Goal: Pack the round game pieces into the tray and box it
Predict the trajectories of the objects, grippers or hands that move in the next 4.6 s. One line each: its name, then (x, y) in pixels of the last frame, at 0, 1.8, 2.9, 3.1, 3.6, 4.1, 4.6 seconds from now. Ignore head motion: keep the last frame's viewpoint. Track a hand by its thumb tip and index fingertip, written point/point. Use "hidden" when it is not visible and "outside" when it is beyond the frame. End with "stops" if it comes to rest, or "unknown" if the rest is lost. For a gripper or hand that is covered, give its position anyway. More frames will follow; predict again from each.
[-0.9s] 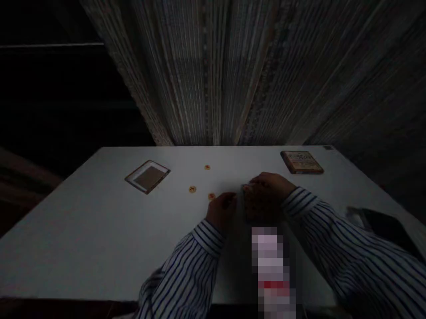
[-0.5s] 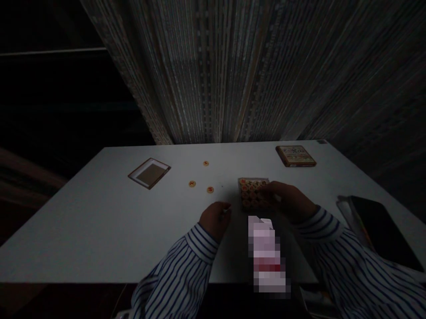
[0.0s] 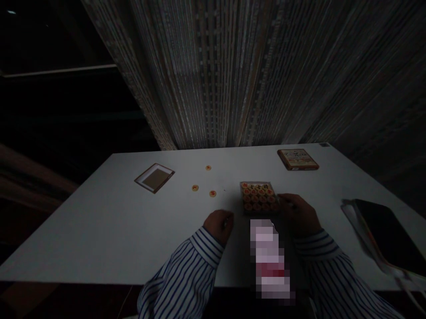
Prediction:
round wooden game piece: (195, 188) (195, 188) (236, 183) (246, 182) (252, 180) hidden hidden
left hand: (230, 219)/(233, 216) (194, 200)/(195, 196) (237, 188)/(235, 181) (245, 185)/(245, 184) (250, 181)/(251, 180) (241, 186)/(242, 185) (242, 187)/(243, 186)
right hand: (281, 200)/(277, 197) (233, 191)/(229, 189) (237, 182)/(235, 182) (250, 183)/(245, 182) (253, 183)/(249, 177) (253, 185)/(251, 185) (252, 186)/(249, 186)

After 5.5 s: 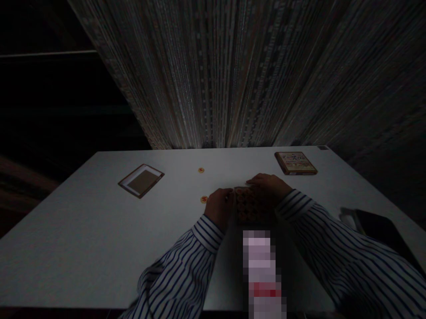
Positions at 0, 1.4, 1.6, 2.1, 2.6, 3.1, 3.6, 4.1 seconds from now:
round wooden game piece: (201, 169) (205, 169) (213, 170) (246, 185) (261, 188) hidden hidden hidden
left hand: (231, 194)/(234, 191) (200, 169)/(202, 169) (209, 172)/(210, 171) (243, 188)/(243, 186) (237, 191)/(240, 189) (237, 195)/(239, 191) (237, 191)/(240, 186) (242, 193)/(246, 188)
right hand: (253, 187)/(246, 184) (203, 172)/(203, 167) (211, 176)/(209, 168) (247, 194)/(242, 182) (264, 194)/(259, 186) (258, 193)/(253, 190) (261, 193)/(255, 189) (259, 191)/(255, 189)

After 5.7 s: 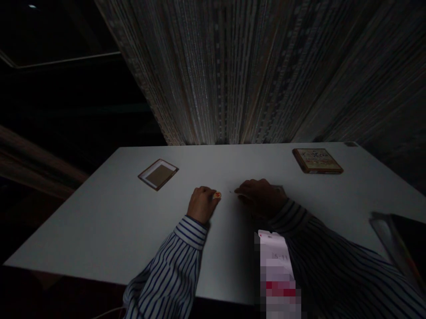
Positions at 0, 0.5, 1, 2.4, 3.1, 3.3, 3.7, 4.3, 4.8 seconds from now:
round wooden game piece: (217, 196) (256, 192) (283, 194) hidden hidden hidden hidden hidden hidden
left hand: (218, 198)/(216, 192) (257, 202)/(254, 194) (286, 201)/(285, 197) (250, 186)/(249, 186) (253, 187)/(252, 185) (253, 189)/(252, 185) stops
right hand: (241, 197)/(233, 193) (265, 200)/(259, 197) (293, 201)/(284, 196) (284, 190)/(279, 187) (291, 196)/(286, 193) (291, 197)/(286, 195) (290, 199)/(286, 196) (290, 197)/(288, 195) (287, 189)/(280, 186)

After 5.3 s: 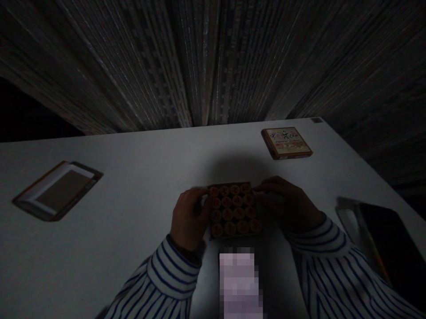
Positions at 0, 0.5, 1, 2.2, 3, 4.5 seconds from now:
left hand: (208, 199)/(210, 191) (208, 199)/(209, 191) (208, 199)/(210, 191) (216, 237)/(220, 226) (224, 237)/(227, 227) (223, 219)/(225, 213)
right hand: (257, 196)/(251, 191) (255, 215)/(250, 209) (256, 215)/(250, 210) (264, 229)/(260, 220) (249, 229)/(247, 221) (247, 215)/(242, 208)

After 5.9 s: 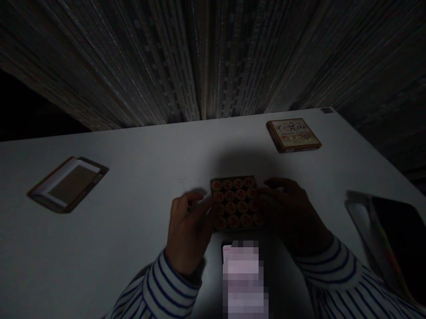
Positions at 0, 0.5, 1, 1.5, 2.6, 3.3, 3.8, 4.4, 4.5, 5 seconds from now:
left hand: (213, 211)/(216, 199) (209, 204)/(212, 192) (210, 193)/(213, 182) (206, 210)/(211, 198) (202, 218)/(210, 208) (204, 220)/(208, 210) (203, 220)/(208, 208) (200, 221)/(206, 209) (193, 221)/(196, 208) (149, 234)/(157, 216)
right hand: (261, 200)/(257, 190) (259, 196)/(255, 187) (255, 186)/(250, 179) (265, 198)/(256, 189) (253, 200)/(241, 192) (245, 208)/(237, 198) (216, 223)/(217, 219) (214, 222)/(216, 217) (216, 219)/(216, 212) (227, 194)/(224, 185)

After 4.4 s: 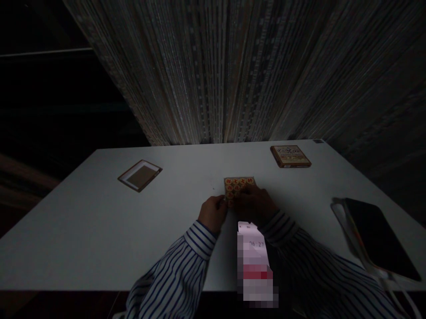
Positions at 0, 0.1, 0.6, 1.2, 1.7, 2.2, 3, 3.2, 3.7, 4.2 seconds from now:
square cardboard box lid: (140, 175) (140, 175) (140, 175) (140, 175) (140, 175) (140, 175) (139, 169) (143, 165) (175, 179) (188, 185)
left hand: (226, 201)/(228, 197) (222, 200)/(222, 195) (200, 198)/(201, 193) (186, 201)/(190, 201) (159, 202)/(165, 200) (121, 190)/(121, 189) (123, 185)/(124, 179) (124, 184)/(125, 178) (126, 180)/(137, 185) (158, 195)/(161, 185)
right hand: (234, 202)/(235, 201) (236, 199)/(236, 197) (247, 172)/(244, 171) (242, 180)/(238, 178) (214, 175)/(211, 174) (161, 170)/(161, 172) (153, 163)/(153, 167) (157, 160)/(157, 160) (200, 193)/(190, 181) (212, 206)/(205, 200)

